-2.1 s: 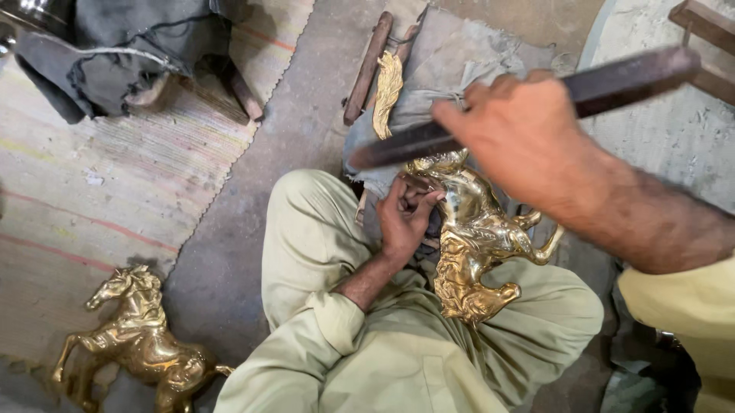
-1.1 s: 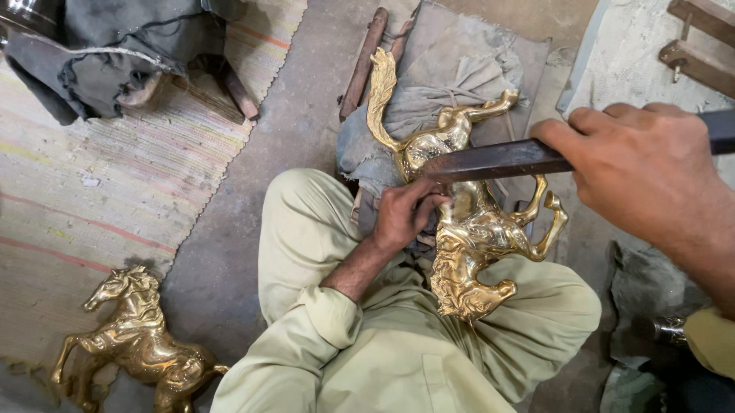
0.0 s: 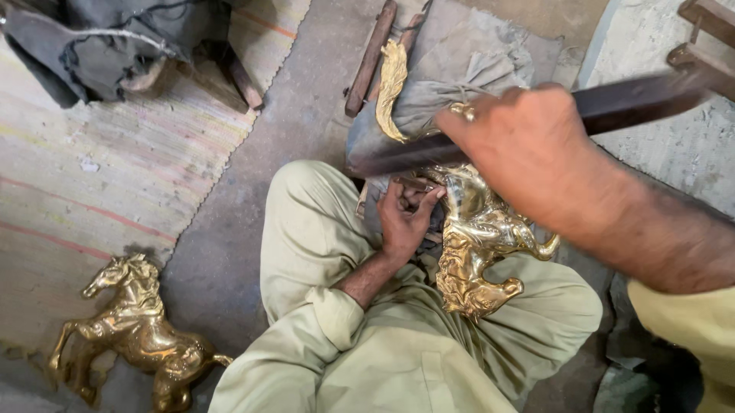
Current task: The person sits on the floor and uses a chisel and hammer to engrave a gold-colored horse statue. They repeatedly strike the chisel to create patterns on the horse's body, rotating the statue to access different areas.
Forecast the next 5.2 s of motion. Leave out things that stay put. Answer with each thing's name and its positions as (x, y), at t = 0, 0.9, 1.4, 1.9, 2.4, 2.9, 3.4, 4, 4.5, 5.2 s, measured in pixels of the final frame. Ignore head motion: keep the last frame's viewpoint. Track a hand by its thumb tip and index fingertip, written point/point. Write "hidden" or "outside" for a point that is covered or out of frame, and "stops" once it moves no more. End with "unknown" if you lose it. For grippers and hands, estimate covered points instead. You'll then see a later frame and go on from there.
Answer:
gold horse statue: (467, 195) (467, 195) (467, 195) (467, 195) (467, 195) (467, 195) (482, 204) (573, 224) stops
dark wooden hammer bar: (531, 124) (603, 159) (621, 185) (565, 128) (567, 134) (589, 250) (538, 291) (545, 297) (570, 285) (556, 272)
small thin chisel: (418, 187) (447, 197) (446, 186) (427, 186) (424, 192) (360, 124) (339, 149) (319, 139) (486, 205) (485, 215)
left hand: (438, 193)/(424, 187) (456, 196)/(457, 191) (440, 193)/(447, 179) (438, 191)/(430, 180) (441, 195)/(432, 190) (375, 131)/(369, 116) (354, 155)/(350, 146) (336, 157)/(331, 136) (475, 214)/(505, 202) (461, 204)/(482, 206)
right hand: (479, 145)/(458, 117) (579, 155)/(564, 140) (625, 187)/(595, 168) (519, 142)/(509, 120) (512, 167)/(499, 145) (546, 258)/(557, 245) (502, 282)/(503, 284) (532, 286)/(528, 281) (542, 290)/(555, 269) (556, 280)/(575, 261)

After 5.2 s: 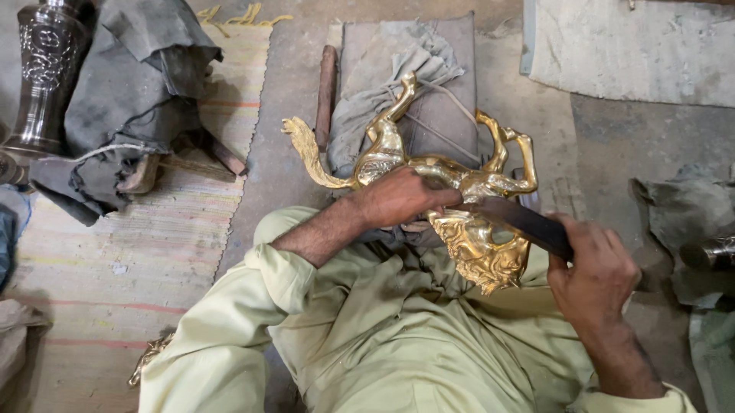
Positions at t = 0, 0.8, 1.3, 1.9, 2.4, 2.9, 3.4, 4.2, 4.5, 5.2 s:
dark wooden hammer bar: (549, 235) (553, 204) (573, 194) (571, 220) (582, 224) (599, 205) (593, 183) (590, 218) (583, 218) (561, 184)
small thin chisel: (457, 206) (413, 186) (432, 198) (447, 201) (459, 201) (425, 193) (428, 193) (454, 188) (457, 195) (416, 190)
left hand: (430, 205)/(451, 199) (420, 194)/(410, 185) (420, 200)/(435, 183) (425, 207)/(448, 194) (432, 203)/(456, 193) (432, 202)/(429, 188) (431, 202)/(436, 189) (437, 203)/(459, 180) (435, 207)/(461, 189) (424, 199)/(414, 192)
right hand: (556, 243)/(560, 217) (539, 216)/(543, 177) (558, 202)/(543, 167) (563, 227)/(573, 195) (569, 235)/(583, 210) (564, 216)/(590, 203) (563, 186)/(541, 153) (576, 230)/(577, 198) (575, 221)/(588, 205) (552, 186)/(560, 161)

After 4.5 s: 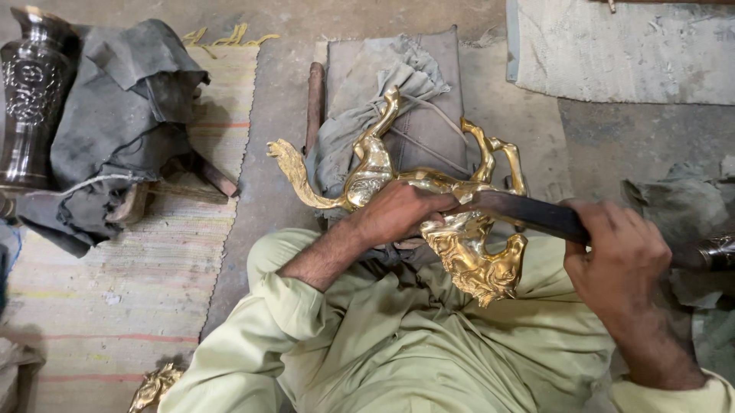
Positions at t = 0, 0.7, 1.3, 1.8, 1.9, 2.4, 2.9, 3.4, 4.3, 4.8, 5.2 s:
dark wooden hammer bar: (580, 226) (555, 193) (579, 201) (597, 217) (577, 232) (607, 224) (579, 214) (593, 223) (552, 224) (562, 217) (573, 232)
small thin chisel: (454, 208) (412, 204) (438, 206) (460, 216) (457, 216) (437, 214) (420, 170) (468, 210) (415, 216) (435, 222) (456, 222)
left hand: (432, 220)/(457, 202) (421, 213)/(411, 206) (441, 218)/(442, 198) (431, 224)/(458, 209) (431, 224)/(457, 206) (429, 226)/(443, 208) (430, 202)/(424, 183) (450, 223)/(469, 199) (425, 224)/(418, 204) (433, 233)/(434, 217) (441, 236)/(459, 212)
right hand: (572, 229)/(584, 213) (547, 196)/(553, 171) (569, 212)/(558, 179) (569, 226)/(586, 204) (564, 238)/(574, 209) (570, 224)/(593, 215) (551, 244)/(570, 229) (559, 245)/(583, 221) (551, 238)/(550, 202) (552, 236)/(539, 195) (541, 239)/(560, 220)

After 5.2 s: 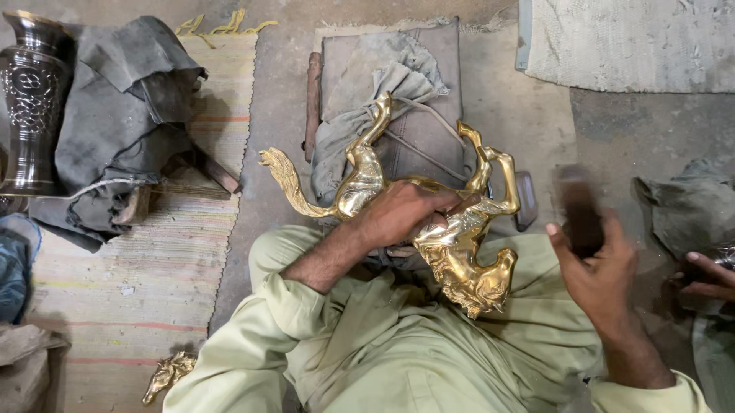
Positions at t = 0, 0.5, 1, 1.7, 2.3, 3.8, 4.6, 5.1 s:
dark wooden hammer bar: (582, 220) (555, 214) (567, 203) (542, 178) (577, 228) (569, 273) (579, 278) (611, 237)
small thin chisel: (458, 208) (450, 204) (432, 211) (418, 216) (432, 212) (325, 222) (465, 206) (481, 210)
left hand: (441, 222)/(461, 197) (439, 221)/(449, 201) (431, 225)/(430, 209) (426, 223)/(422, 211) (427, 222)/(424, 207) (341, 233)/(334, 214) (477, 224)/(471, 202) (484, 221)/(484, 203)
right hand: (547, 226)/(570, 207) (561, 228)/(559, 199) (561, 214)/(552, 191) (533, 187)/(521, 167) (567, 242)/(554, 208) (538, 263)/(551, 255) (561, 272)/(555, 251) (601, 240)/(612, 203)

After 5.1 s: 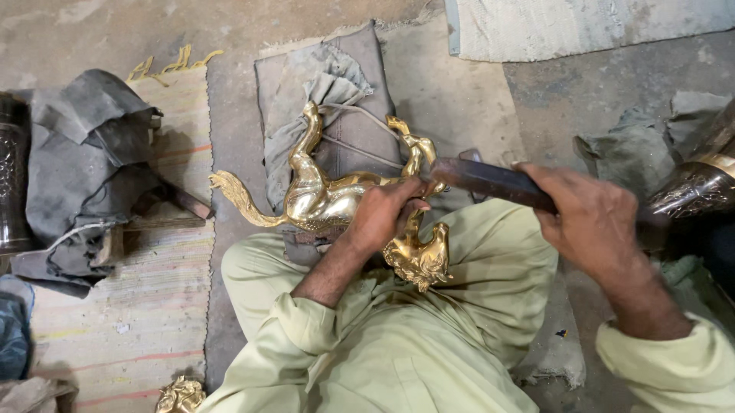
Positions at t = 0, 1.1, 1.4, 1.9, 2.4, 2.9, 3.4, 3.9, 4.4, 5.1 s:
dark wooden hammer bar: (546, 197) (557, 169) (565, 170) (550, 139) (559, 172) (554, 169) (557, 173) (553, 167) (533, 145) (550, 175)
left hand: (429, 204)/(425, 187) (422, 204)/(421, 190) (421, 203)/(422, 183) (415, 205)/(418, 184) (419, 207)/(416, 187) (417, 211)/(418, 190) (415, 212)/(417, 192) (411, 210)/(414, 187) (411, 214)/(415, 193) (412, 220)/(415, 199)
right hand: (538, 202)/(541, 164) (545, 180)/(537, 153) (550, 178)/(541, 156) (548, 163)/(550, 138) (543, 178)/(534, 154) (537, 179)/(526, 154) (538, 180)/(529, 157) (545, 177)/(535, 146) (537, 176)/(530, 150) (535, 180)/(520, 158)

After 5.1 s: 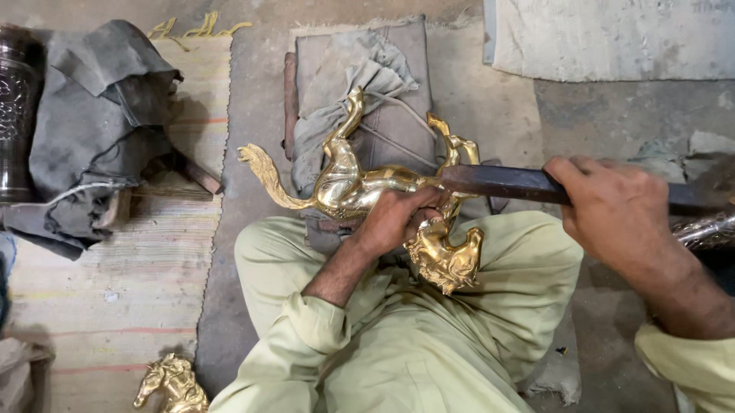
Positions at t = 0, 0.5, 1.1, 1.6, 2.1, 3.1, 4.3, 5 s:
gold horse statue: (382, 189) (382, 189) (382, 189) (400, 205) (378, 185) (382, 190) (369, 180) (369, 180)
dark wooden hammer bar: (580, 189) (581, 185) (560, 201) (509, 269) (467, 257) (468, 259) (536, 214) (518, 176)
small thin chisel: (439, 202) (431, 208) (406, 214) (284, 217) (278, 172) (368, 205) (429, 211) (395, 214)
left hand: (433, 219)/(439, 198) (428, 219)/(438, 200) (419, 217)/(419, 203) (302, 226)/(291, 216) (288, 176)/(281, 166) (382, 224)/(377, 203) (413, 224)/(432, 198) (406, 217)/(397, 204)
right hand: (563, 193)/(553, 170) (564, 184)/(556, 163) (559, 215)/(550, 185) (479, 285)/(489, 264) (428, 268)/(443, 264) (430, 270)/(444, 273) (538, 226)/(537, 193) (502, 175)/(472, 159)

